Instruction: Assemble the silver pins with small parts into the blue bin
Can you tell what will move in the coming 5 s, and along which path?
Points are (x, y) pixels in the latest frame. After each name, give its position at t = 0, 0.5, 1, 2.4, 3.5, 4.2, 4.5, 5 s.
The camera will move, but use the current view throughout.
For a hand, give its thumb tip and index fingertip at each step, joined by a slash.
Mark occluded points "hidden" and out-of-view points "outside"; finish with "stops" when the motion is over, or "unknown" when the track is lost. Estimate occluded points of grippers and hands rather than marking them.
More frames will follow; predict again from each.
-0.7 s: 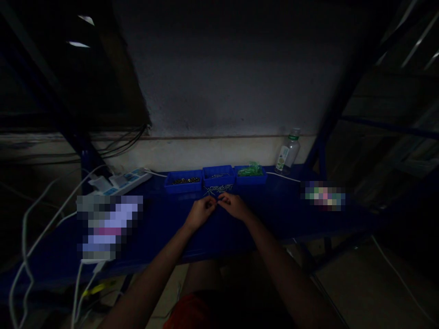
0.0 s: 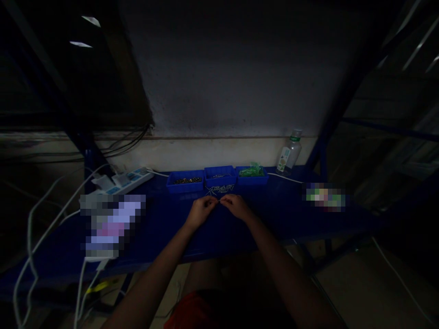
silver pin: hidden hidden hidden hidden (209, 192) (216, 199) (213, 194) (218, 201)
left hand: (217, 202)/(218, 203) (218, 203)/(219, 202) (218, 204)/(220, 203) (217, 202)/(218, 201) (209, 195)/(204, 195) (215, 202)/(217, 204) (215, 200)/(216, 200) (219, 204)/(219, 204)

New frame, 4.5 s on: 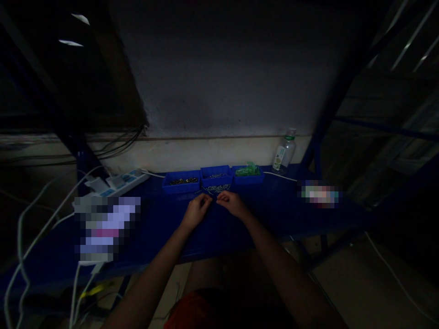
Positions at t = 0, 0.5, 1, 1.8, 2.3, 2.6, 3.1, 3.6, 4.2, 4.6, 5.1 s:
silver pin: (209, 195) (214, 201) (213, 201) (214, 203) (213, 199) (213, 199) (213, 198) (210, 179) hidden hidden hidden
silver pin: hidden hidden hidden hidden hidden hidden hidden hidden hidden (203, 194) (212, 200)
left hand: (212, 200)/(212, 200) (215, 204)/(215, 204) (212, 202)/(213, 202) (214, 205)/(214, 204) (213, 203)/(214, 202) (212, 201)/(212, 201) (212, 201)/(213, 200) (210, 182)/(208, 182) (196, 196)/(191, 196) (202, 198)/(201, 200) (210, 201)/(212, 200)
right hand: (217, 201)/(217, 199) (218, 204)/(213, 203) (216, 202)/(214, 203) (215, 207)/(213, 209) (218, 198)/(215, 199) (217, 200)/(215, 200) (218, 199)/(215, 199) (220, 199)/(218, 195) (219, 201)/(217, 200) stops

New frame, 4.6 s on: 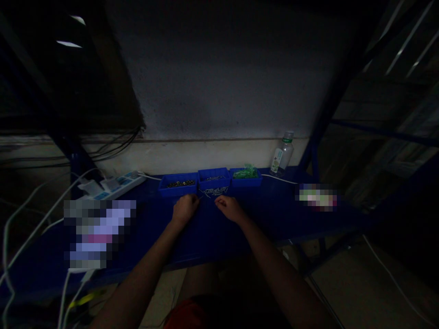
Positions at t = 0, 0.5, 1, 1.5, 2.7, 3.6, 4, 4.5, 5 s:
silver pin: (201, 197) (210, 204) (212, 205) (212, 203) (214, 206) (209, 181) hidden hidden hidden
silver pin: hidden hidden hidden hidden hidden hidden (210, 192) (213, 203) (214, 201)
left hand: (200, 201)/(199, 203) (208, 204)/(210, 204) (211, 209)/(212, 210) (209, 204)/(212, 204) (213, 207)/(215, 205) (209, 180)/(206, 179) (208, 198)/(209, 198) (213, 203)/(213, 202) (213, 204)/(214, 204)

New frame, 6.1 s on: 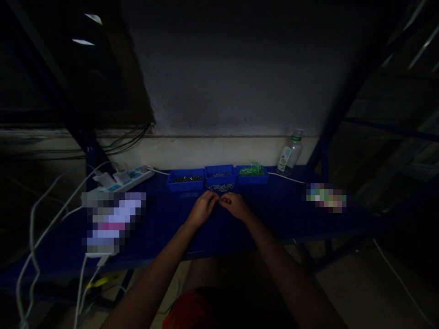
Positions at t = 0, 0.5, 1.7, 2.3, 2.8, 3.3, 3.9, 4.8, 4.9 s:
silver pin: (219, 198) (217, 192) (219, 198) (219, 197) (220, 198) (221, 200) (219, 199) (211, 171) hidden
left hand: (218, 198)/(220, 200) (216, 196)/(217, 197) (217, 201)/(221, 200) (218, 199)/(219, 199) (220, 201)/(221, 200) (221, 204)/(222, 201) (219, 203)/(220, 205) (213, 172)/(213, 170) (214, 170)/(212, 163)
right hand: (221, 202)/(221, 203) (222, 200)/(221, 193) (222, 200)/(220, 200) (223, 199)/(221, 199) (221, 202)/(220, 202) (222, 203)/(221, 204) (221, 199)/(220, 200) (230, 194)/(228, 192) (230, 194)/(228, 190)

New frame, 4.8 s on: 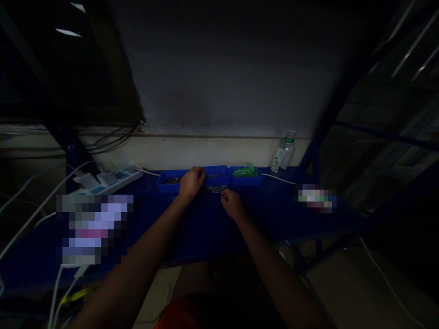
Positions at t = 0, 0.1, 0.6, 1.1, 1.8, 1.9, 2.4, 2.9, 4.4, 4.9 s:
silver pin: hidden hidden hidden (221, 193) (211, 202) (211, 202) (210, 200) (211, 201) (213, 202) (212, 197)
left hand: (205, 174)/(205, 172) (207, 172)/(204, 165) (206, 204)/(208, 203) (207, 204)/(209, 204) (209, 204)/(211, 203) (210, 204)/(211, 204) (208, 201)/(208, 201) (210, 203)/(211, 203) (212, 205)/(214, 204) (208, 205)/(210, 204)
right hand: (223, 197)/(221, 195) (223, 197)/(221, 193) (220, 196)/(220, 195) (223, 193)/(221, 195) (213, 203)/(212, 204) (213, 205)/(212, 205) (213, 201)/(211, 201) (215, 201)/(213, 202) (214, 207)/(213, 208) (217, 199)/(215, 197)

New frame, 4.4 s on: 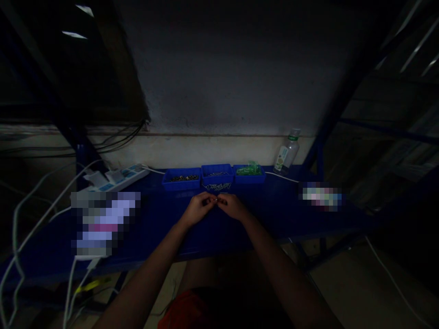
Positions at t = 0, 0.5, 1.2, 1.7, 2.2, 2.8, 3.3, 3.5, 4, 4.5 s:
silver pin: hidden hidden (224, 191) (216, 198) (215, 197) (217, 198) (218, 199) (216, 196) (215, 195) (217, 198)
left hand: (216, 202)/(217, 200) (212, 201)/(214, 200) (214, 187)/(212, 184) (215, 200)/(216, 201) (212, 197)/(213, 197) (214, 199)/(215, 197) (219, 204)/(219, 200) (215, 199)/(217, 197) (212, 196)/(213, 195) (216, 199)/(216, 198)
right hand: (218, 204)/(217, 205) (221, 196)/(218, 194) (227, 193)/(225, 194) (219, 199)/(218, 199) (218, 199)/(216, 199) (220, 197)/(218, 199) (218, 203)/(218, 204) (220, 198)/(218, 199) (220, 196)/(218, 196) (220, 201)/(218, 202)

